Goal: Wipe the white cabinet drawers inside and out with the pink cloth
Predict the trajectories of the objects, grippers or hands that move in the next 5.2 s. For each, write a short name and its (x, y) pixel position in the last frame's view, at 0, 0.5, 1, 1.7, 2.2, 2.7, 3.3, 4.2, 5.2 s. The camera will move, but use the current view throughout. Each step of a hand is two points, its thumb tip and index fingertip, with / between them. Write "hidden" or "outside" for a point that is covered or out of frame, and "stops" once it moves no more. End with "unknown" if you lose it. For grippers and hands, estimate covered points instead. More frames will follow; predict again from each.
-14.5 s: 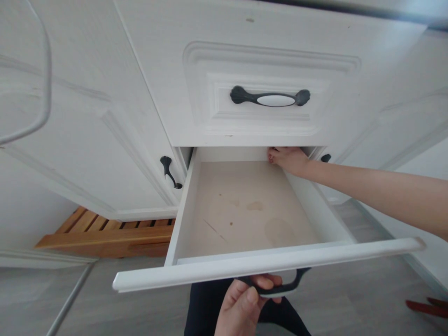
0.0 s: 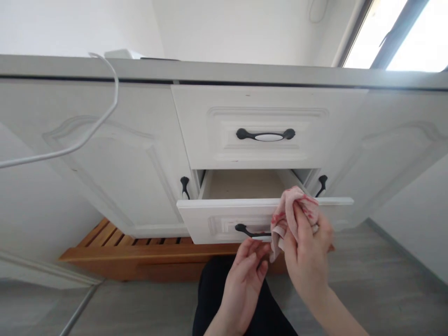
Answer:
pink cloth: (288, 211) (292, 188) (217, 176) (194, 180) (205, 208) (213, 212) (296, 210) (219, 177) (307, 184)
white drawer with black handle: (260, 215) (254, 194) (261, 191) (254, 189) stops
left hand: (255, 254)/(253, 241) (246, 204)/(249, 207) (244, 205)/(248, 205) (247, 218)/(252, 212) unknown
right hand: (287, 226)/(294, 201) (291, 198)/(299, 177) (219, 191)/(212, 172) (196, 190)/(190, 176) (208, 216)/(199, 206) (215, 216)/(209, 213) (299, 216)/(291, 210) (221, 186)/(205, 179) (299, 191)/(307, 176)

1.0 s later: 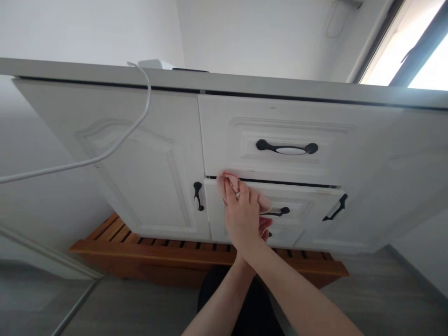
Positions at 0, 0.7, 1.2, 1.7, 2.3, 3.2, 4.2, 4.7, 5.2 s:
pink cloth: (231, 185) (207, 186) (214, 214) (221, 220) (309, 227) (233, 185) (324, 201) (302, 235) (306, 202)
left hand: (256, 217)/(259, 217) (257, 231)/(263, 225) unknown
right hand: (232, 201)/(226, 180) (208, 196)/(203, 181) (216, 223)/(208, 212) (223, 225)/(217, 220) (313, 234)/(303, 226) (234, 195)/(218, 187) (315, 208)/(325, 193) (304, 247)/(301, 229) (304, 210)/(296, 197)

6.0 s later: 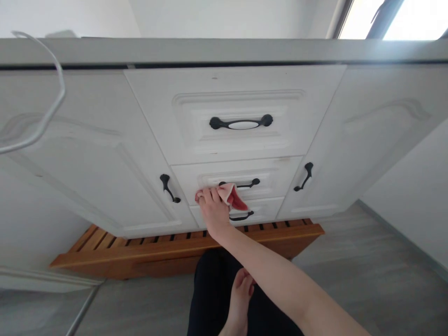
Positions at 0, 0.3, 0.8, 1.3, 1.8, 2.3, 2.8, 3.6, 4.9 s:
pink cloth: (228, 195) (257, 194) (248, 186) (245, 182) (270, 184) (294, 167) (263, 201) (249, 200) (290, 244)
left hand: (252, 274)/(254, 272) (250, 277)/(252, 273) (258, 276)/(259, 274) (251, 273)/(251, 272) (254, 275)/(254, 274) (251, 259)/(250, 252) (236, 301)/(241, 297) (231, 316)/(238, 305) (241, 223)/(240, 222)
right hand: (201, 200)/(201, 196) (240, 198)/(237, 195) (245, 196)/(237, 187) (234, 198)/(233, 199) (268, 191)/(265, 189) (287, 180)/(301, 162) (258, 209)/(262, 195) (240, 209)/(233, 206) (298, 249)/(293, 236)

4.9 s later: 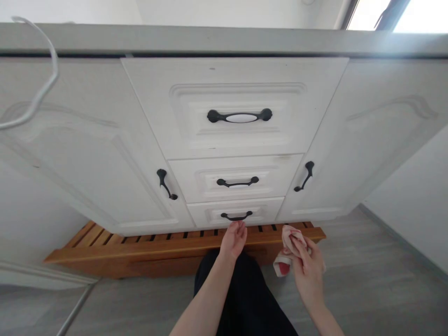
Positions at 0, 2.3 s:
white drawer with black handle: (237, 213) (232, 261)
left hand: (239, 224)/(237, 223) (235, 320)/(244, 300)

